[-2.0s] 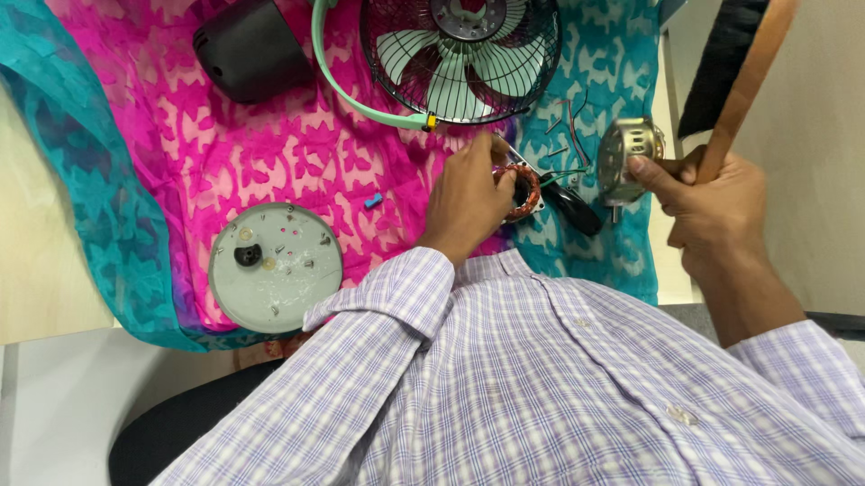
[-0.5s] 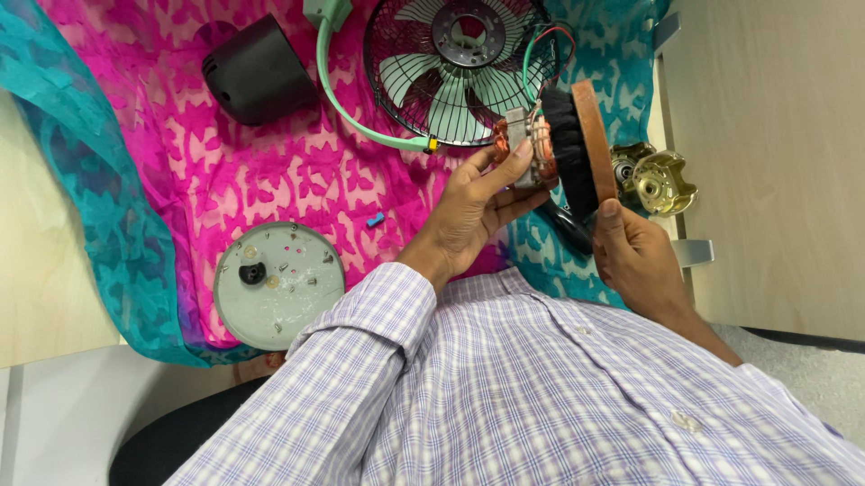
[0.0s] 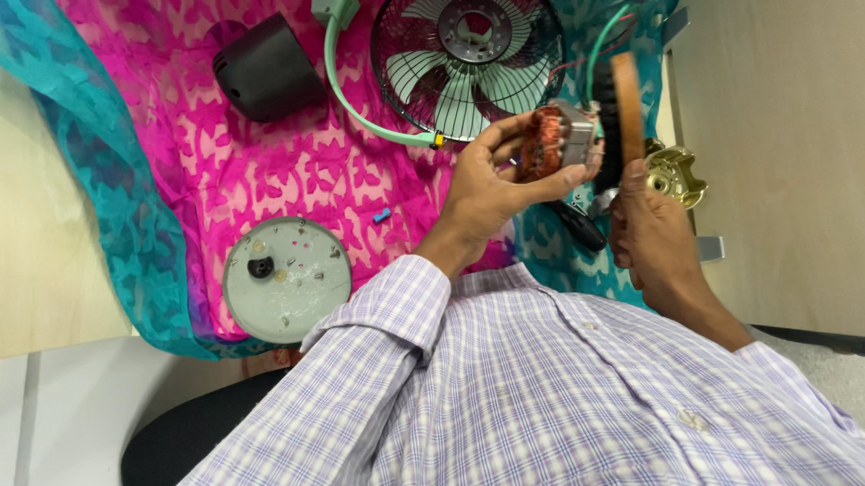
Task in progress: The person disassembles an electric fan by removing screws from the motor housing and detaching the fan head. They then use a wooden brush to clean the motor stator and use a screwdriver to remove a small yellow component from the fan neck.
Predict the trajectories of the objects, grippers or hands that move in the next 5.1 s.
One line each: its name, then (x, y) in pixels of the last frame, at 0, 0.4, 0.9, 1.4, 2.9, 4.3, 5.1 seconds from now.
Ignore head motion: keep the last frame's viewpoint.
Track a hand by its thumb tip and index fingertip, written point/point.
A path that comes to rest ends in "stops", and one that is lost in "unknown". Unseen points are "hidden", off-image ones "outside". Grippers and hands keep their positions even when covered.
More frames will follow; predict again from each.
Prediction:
wooden brush with black bristles: (622, 128) (603, 136) (588, 146) (569, 161) (557, 170) (550, 164) (546, 170)
copper-wound motor stator: (560, 143) (526, 146) (529, 164) (517, 175) (517, 204) (497, 187) (495, 186)
left hand: (569, 178)/(537, 121) (556, 178)/(521, 126) (541, 203)/(510, 122) (533, 207)/(502, 122) (535, 183)/(527, 196) (460, 145)/(514, 159) (458, 140)/(516, 166)
right hand: (640, 165)/(630, 228) (623, 189)/(617, 239) (611, 193)/(622, 246) (588, 200)/(603, 242) (590, 209)/(592, 259) (577, 207)/(592, 252) (575, 209)/(591, 248)

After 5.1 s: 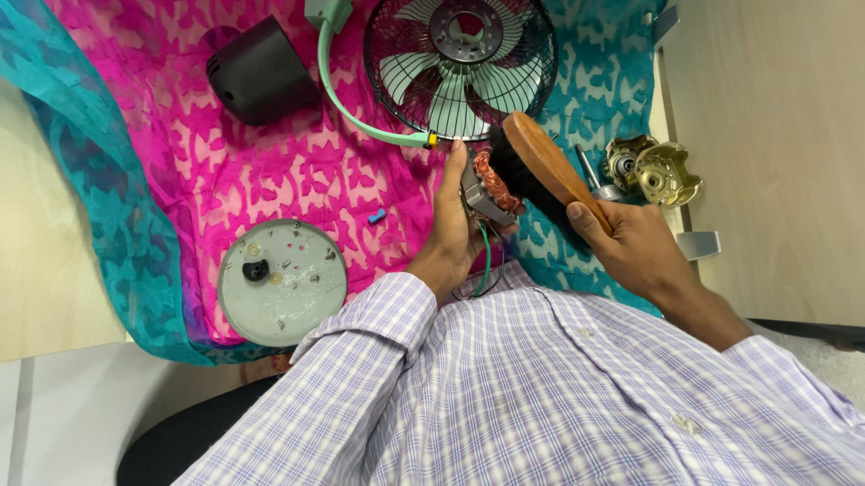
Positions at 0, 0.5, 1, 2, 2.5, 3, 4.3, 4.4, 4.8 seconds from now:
wooden brush with black bristles: (543, 170) (551, 142) (542, 180) (569, 190) (594, 135) (578, 120) (605, 113) (595, 120) (558, 167)
copper-wound motor stator: (492, 188) (512, 190) (478, 172) (494, 158) (497, 194) (517, 171) (522, 170) (499, 161) (491, 153)
left hand: (454, 142)/(513, 167) (473, 145)/(532, 179) (441, 129)/(491, 158) (512, 141)/(490, 147) (536, 222)/(487, 164) (534, 205)/(496, 124) (529, 166)/(515, 176) (504, 153)/(493, 171) (512, 144)/(489, 155)
right hand: (573, 210)/(590, 248) (576, 183)/(599, 236) (590, 202)/(605, 259) (614, 183)/(628, 252) (644, 151)/(621, 221) (621, 178)/(613, 240) (613, 163)/(602, 200) (624, 159)/(616, 216) (594, 196)/(602, 255)

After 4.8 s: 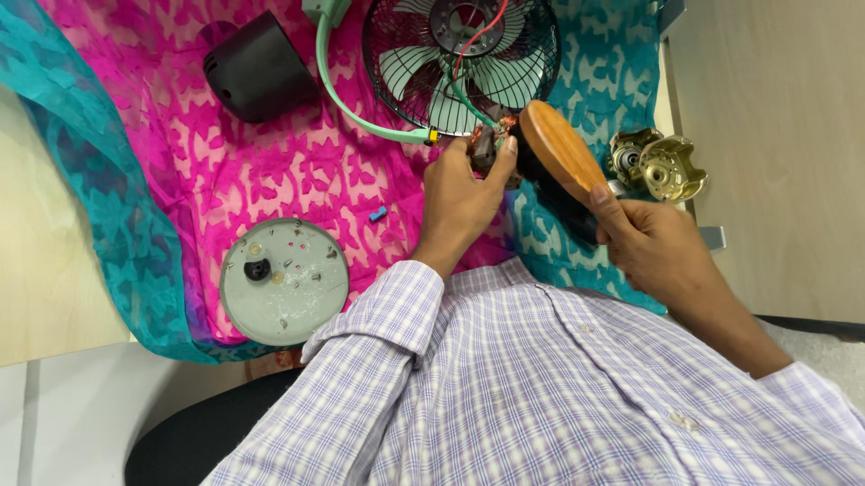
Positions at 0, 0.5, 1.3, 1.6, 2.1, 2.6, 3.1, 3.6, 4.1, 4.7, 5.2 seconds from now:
wooden brush with black bristles: (562, 162) (524, 159) (561, 162) (574, 152) (565, 149) (535, 167) (556, 123) (542, 114) (553, 107) (578, 120) (556, 160)
copper-wound motor stator: (495, 149) (473, 165) (495, 151) (497, 160) (498, 152) (464, 146) (496, 163) (505, 180) (506, 168) (520, 183) (494, 182)
left hand: (516, 139)/(492, 150) (514, 178)/(485, 147) (524, 142)/(499, 171) (521, 152)/(490, 156) (498, 124)/(504, 146) (464, 129)/(481, 146) (488, 157)/(515, 164) (492, 174)/(530, 183) (494, 168)/(528, 174) (500, 182)/(536, 195) (493, 172)/(507, 168)
right hand: (598, 191)/(606, 251) (574, 200)/(584, 240) (598, 167)/(595, 236) (614, 156)/(592, 220) (611, 163)/(584, 220) (561, 223)/(581, 208) (587, 168)/(590, 196) (573, 156)/(587, 191) (585, 154)/(586, 194) (603, 162)/(612, 192) (616, 191)/(604, 238)

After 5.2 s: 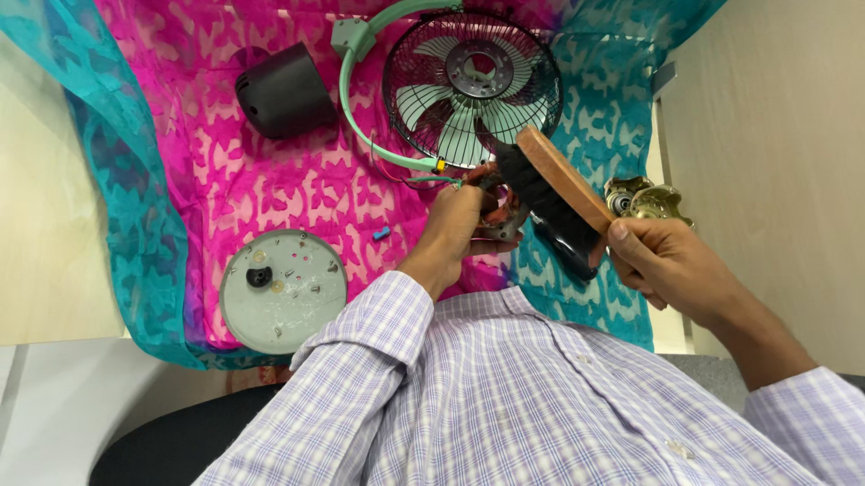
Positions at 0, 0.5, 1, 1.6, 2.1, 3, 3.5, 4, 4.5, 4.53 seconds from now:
wooden brush with black bristles: (557, 189) (535, 158) (547, 185) (535, 185) (555, 159) (515, 210) (531, 194) (516, 215) stops
copper-wound motor stator: (496, 205) (497, 204) (499, 226) (482, 213) (469, 193) (492, 240) (499, 240) (481, 235) (489, 246) (489, 244)
left hand: (496, 196)/(510, 193) (492, 190)/(515, 201) (491, 209)/(518, 221) (466, 194)/(493, 198) (496, 217)/(459, 199) (506, 272)/(481, 240) (509, 275)/(492, 233) (508, 265)/(477, 220) (514, 273)/(485, 227) (513, 273)/(485, 227)
right hand: (613, 222)/(600, 267) (585, 196)/(582, 261) (583, 226)/(595, 272) (589, 216)/(598, 272) (590, 199)/(585, 246) (546, 233)/(555, 278) (556, 215)/(573, 262) (559, 239)/(573, 286) (544, 257)/(549, 274) (545, 257)/(549, 274)

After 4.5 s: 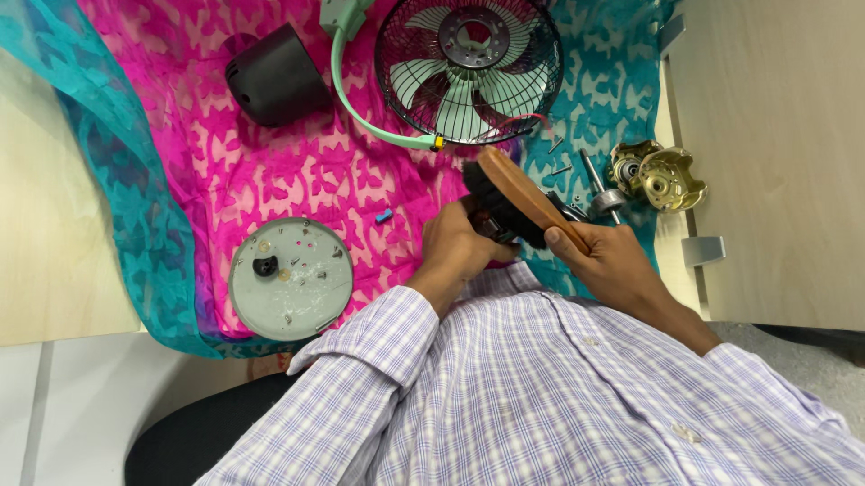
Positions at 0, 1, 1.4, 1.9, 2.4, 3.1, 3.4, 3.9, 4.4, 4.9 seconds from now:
wooden brush with black bristles: (516, 200) (526, 211) (524, 211) (535, 194) (603, 172) (552, 178) (537, 170) (537, 169) (549, 148) (564, 192)
copper-wound motor stator: (492, 227) (497, 237) (495, 234) (503, 231) (482, 199) (489, 178) (487, 180) (494, 189) (499, 179) (493, 147)
left hand: (518, 256)/(487, 210) (517, 269)/(489, 228) (515, 246)/(494, 215) (518, 258)/(491, 218) (496, 219)/(466, 188) (493, 185)/(489, 185) (482, 173)/(491, 198) (488, 176)/(507, 201) (479, 173)/(509, 189) (485, 149)/(491, 165)
right hand: (550, 237)/(555, 255) (565, 241)/(589, 286) (561, 246)/(585, 285) (560, 227)/(584, 267) (617, 207)/(626, 258) (594, 197)/(609, 254) (574, 202)/(597, 256) (575, 201)/(589, 232) (574, 193)/(592, 227) (598, 196)/(597, 257)

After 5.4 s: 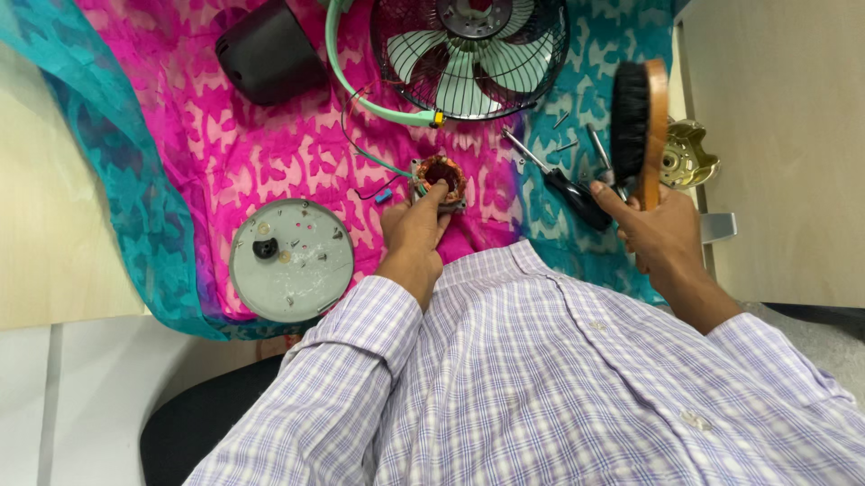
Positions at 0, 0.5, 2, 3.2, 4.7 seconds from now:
wooden brush with black bristles: (642, 132) (572, 166) (568, 165) (565, 188) (565, 188)
copper-wound motor stator: (438, 182) (420, 163) (399, 172) hidden hidden
fan head with black grille and mint neck: (469, 40) (469, 40) (473, 20) (490, 40) (517, 21)
left hand: (442, 184)/(437, 188) (423, 166)/(382, 160) (438, 93)/(458, 120) (452, 120)/(413, 143) (509, 70)/(496, 28)
right hand: (597, 189)/(632, 217) (573, 228)/(601, 219) (578, 225)/(610, 196) (548, 62)/(551, 80) (614, 52)/(610, 51)

